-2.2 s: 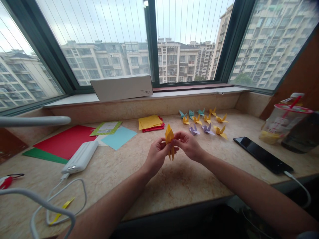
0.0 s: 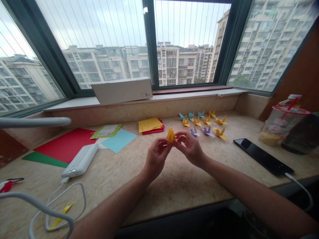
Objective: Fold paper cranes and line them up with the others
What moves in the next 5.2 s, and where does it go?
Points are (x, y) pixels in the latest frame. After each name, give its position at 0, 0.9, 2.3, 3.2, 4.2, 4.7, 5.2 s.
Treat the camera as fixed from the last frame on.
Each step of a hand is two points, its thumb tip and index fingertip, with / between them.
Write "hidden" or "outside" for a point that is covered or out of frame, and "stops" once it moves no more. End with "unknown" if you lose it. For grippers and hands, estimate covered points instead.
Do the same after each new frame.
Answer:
yellow paper crane: (171, 137) (168, 139) (169, 138) (171, 140) (171, 140) (170, 143) (170, 145)
left hand: (173, 145)/(169, 143) (169, 143)/(168, 142) (168, 142)/(165, 138) (170, 144)/(170, 134) (170, 145)/(164, 135) (170, 145)/(170, 141) (167, 143)/(168, 141)
right hand: (174, 144)/(175, 137) (171, 146)/(170, 142) (173, 144)/(173, 136) (173, 145)/(173, 140) (175, 145)/(174, 129) (175, 145)/(171, 142) (177, 147)/(171, 139)

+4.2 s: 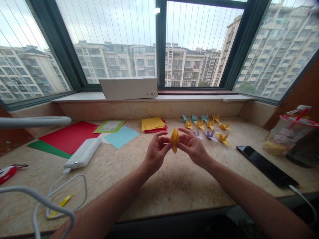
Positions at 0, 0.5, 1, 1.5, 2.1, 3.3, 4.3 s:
left hand: (174, 145)/(168, 135) (173, 145)/(173, 142) (170, 143)/(172, 141) (175, 149)/(173, 143) (174, 145)/(168, 141) (178, 151)/(173, 139) (174, 147)/(173, 147)
right hand: (178, 145)/(178, 130) (179, 146)/(175, 143) (180, 147)/(175, 140) (180, 144)/(178, 144) (179, 144)/(180, 138) (176, 142)/(174, 142) (178, 146)/(178, 146)

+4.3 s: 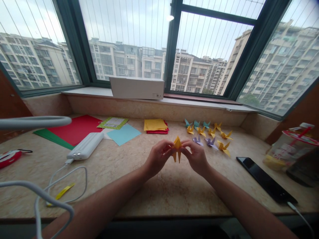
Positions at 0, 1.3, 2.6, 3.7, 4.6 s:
left hand: (176, 150)/(175, 149) (177, 146)/(174, 143) (180, 151)/(176, 152) (176, 145)/(172, 148) (175, 145)/(174, 137)
right hand: (180, 149)/(180, 149) (177, 147)/(178, 139) (179, 149)/(178, 148) (175, 149)/(173, 147) (181, 141)/(178, 147)

